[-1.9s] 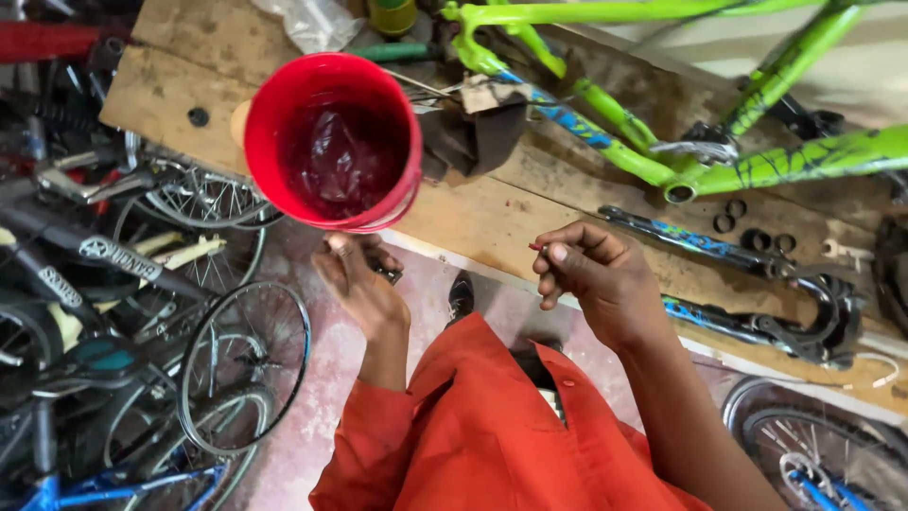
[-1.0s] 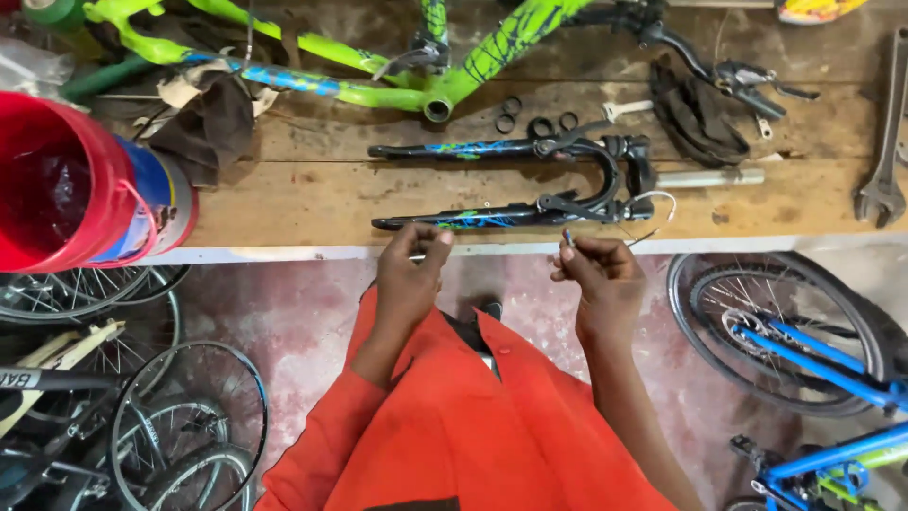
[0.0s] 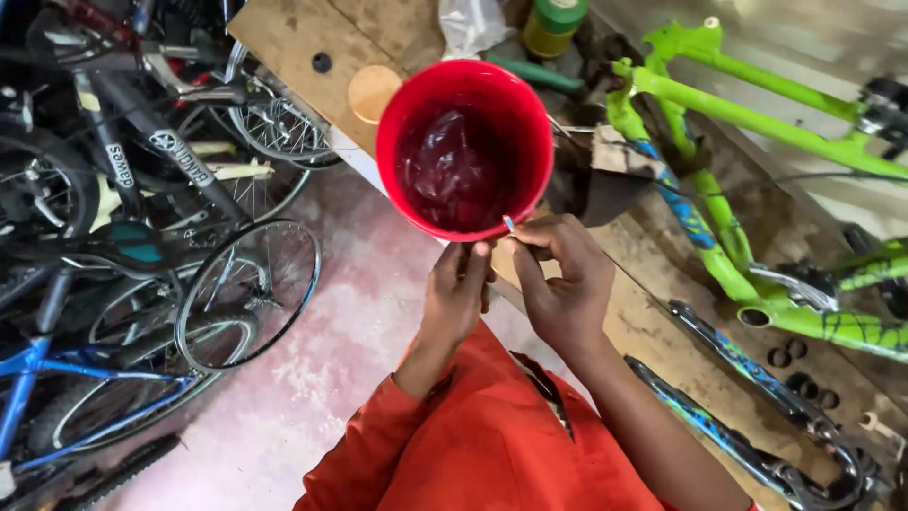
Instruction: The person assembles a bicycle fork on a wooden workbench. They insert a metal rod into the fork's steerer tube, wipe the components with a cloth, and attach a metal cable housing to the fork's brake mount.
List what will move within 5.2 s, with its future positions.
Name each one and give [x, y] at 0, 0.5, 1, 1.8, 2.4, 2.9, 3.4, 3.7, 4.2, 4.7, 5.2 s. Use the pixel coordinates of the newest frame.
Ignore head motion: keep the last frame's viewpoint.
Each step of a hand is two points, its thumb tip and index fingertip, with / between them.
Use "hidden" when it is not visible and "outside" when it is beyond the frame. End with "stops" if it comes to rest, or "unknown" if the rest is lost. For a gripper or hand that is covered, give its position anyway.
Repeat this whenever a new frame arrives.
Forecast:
small metal bolt: [509, 224] [515, 243] [698, 353] outside [825, 503] [822, 503] [817, 500] [813, 496] [813, 495] [819, 501] [809, 493]
folding hex key multi-tool: hidden hidden hidden [759, 461] [778, 466] stops
left hand: [480, 244]/[494, 248] [482, 240]/[493, 248] [618, 297]/[612, 307] [780, 488]/[799, 464] [801, 494]/[826, 472] [797, 494]/[824, 473] [791, 497]/[819, 476] [787, 497]/[811, 472] [790, 493]/[820, 483] stops
right hand: [507, 239]/[514, 234] [518, 251]/[523, 247] [719, 368]/[711, 347] outside [831, 508]/[844, 502] [827, 510]/[834, 502] [829, 506]/[832, 503] [821, 501]/[826, 505] [829, 500]/[825, 502] [827, 502]/[828, 505] [820, 493]/[824, 498]

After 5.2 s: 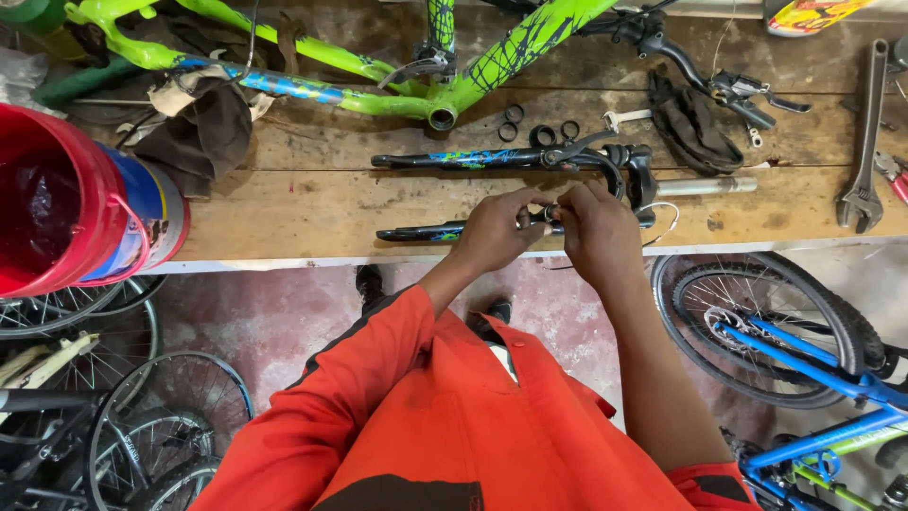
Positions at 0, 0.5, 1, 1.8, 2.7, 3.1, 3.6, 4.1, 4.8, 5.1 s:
right hand: [559, 208]/[563, 208] [548, 210]/[567, 212] [550, 211]/[567, 211] [557, 211]/[557, 206] [554, 211]/[564, 215] [551, 207]/[571, 225] [541, 206]/[574, 228] [551, 207]/[574, 217] [552, 208]/[572, 222] [545, 205]/[571, 218]

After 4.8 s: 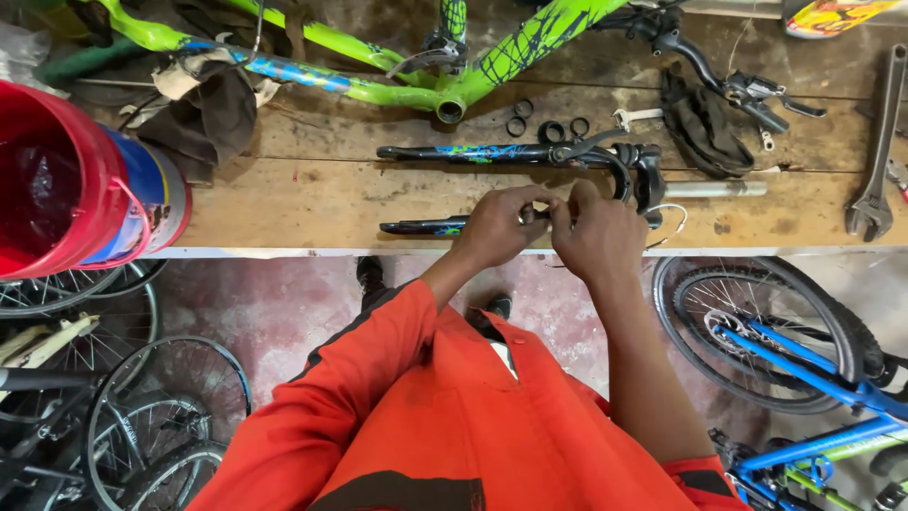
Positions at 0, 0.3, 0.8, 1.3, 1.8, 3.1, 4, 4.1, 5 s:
right hand: [559, 205]/[578, 220] [552, 202]/[577, 216] [560, 201]/[577, 220] [557, 209]/[577, 219] [558, 198]/[580, 220] [557, 211]/[576, 208] [559, 204]/[565, 210] [559, 205]/[568, 208] [550, 215]/[574, 196]

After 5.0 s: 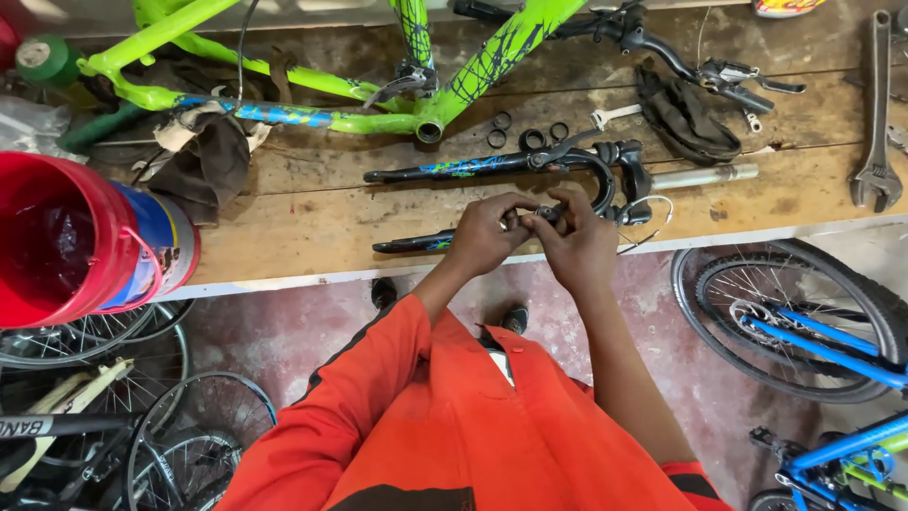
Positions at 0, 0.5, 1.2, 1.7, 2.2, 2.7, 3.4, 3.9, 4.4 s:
right hand: [532, 220]/[552, 199] [540, 215]/[545, 208] [530, 218]/[548, 203] [537, 214]/[542, 212] [539, 212]/[546, 213] [539, 212]/[547, 213] [531, 213]/[552, 227] [538, 214]/[547, 210] [534, 212]/[553, 209]

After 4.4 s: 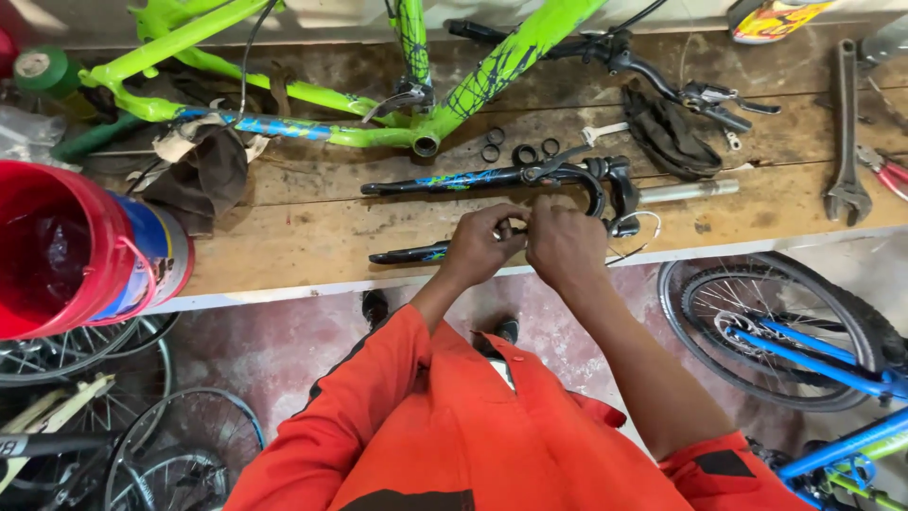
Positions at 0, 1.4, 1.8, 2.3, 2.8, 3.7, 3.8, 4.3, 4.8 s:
folding hex key multi-tool: [502, 231] [490, 228] [510, 226] [611, 246] [571, 227] [595, 230] [595, 233] stops
left hand: [524, 238]/[528, 217] [490, 189]/[507, 180] [504, 207]/[513, 172] [603, 209]/[622, 194] [549, 217]/[552, 193] [614, 243]/[599, 203] [612, 248]/[597, 213] [605, 240]/[592, 209] [598, 232]/[586, 217]
right hand: [530, 223]/[547, 220] [509, 233]/[507, 227] [557, 223]/[555, 205] [601, 260]/[594, 244] [557, 246]/[574, 194] [591, 242]/[592, 226] [595, 243]/[595, 228] [600, 246]/[591, 234] [596, 246]/[587, 234]

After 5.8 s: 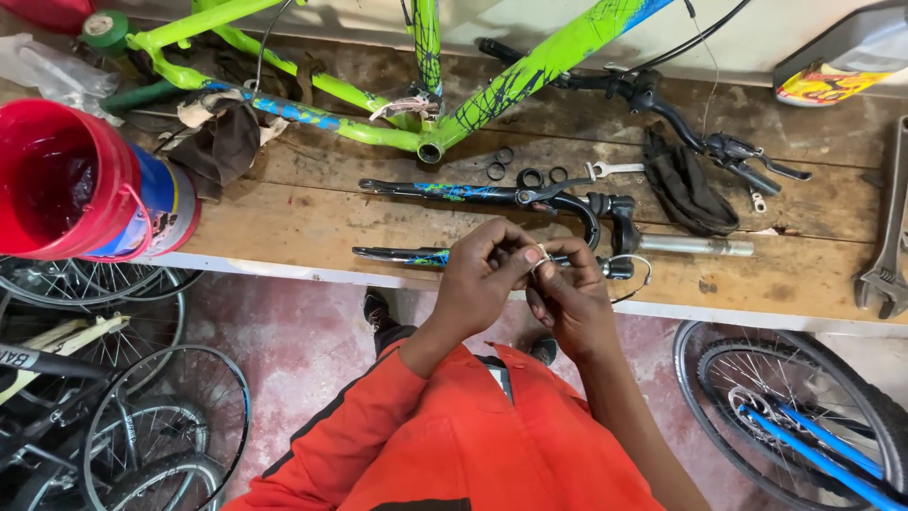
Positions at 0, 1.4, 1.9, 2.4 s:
folding hex key multi-tool: [541, 261] [539, 274] [536, 267] [522, 255]
left hand: [536, 250]/[536, 247] [519, 244]/[524, 245] [513, 237]/[520, 239] [490, 231]/[500, 236]
right hand: [547, 267]/[547, 253] [554, 306]/[539, 246] [551, 295]/[548, 251] [551, 284]/[554, 256]

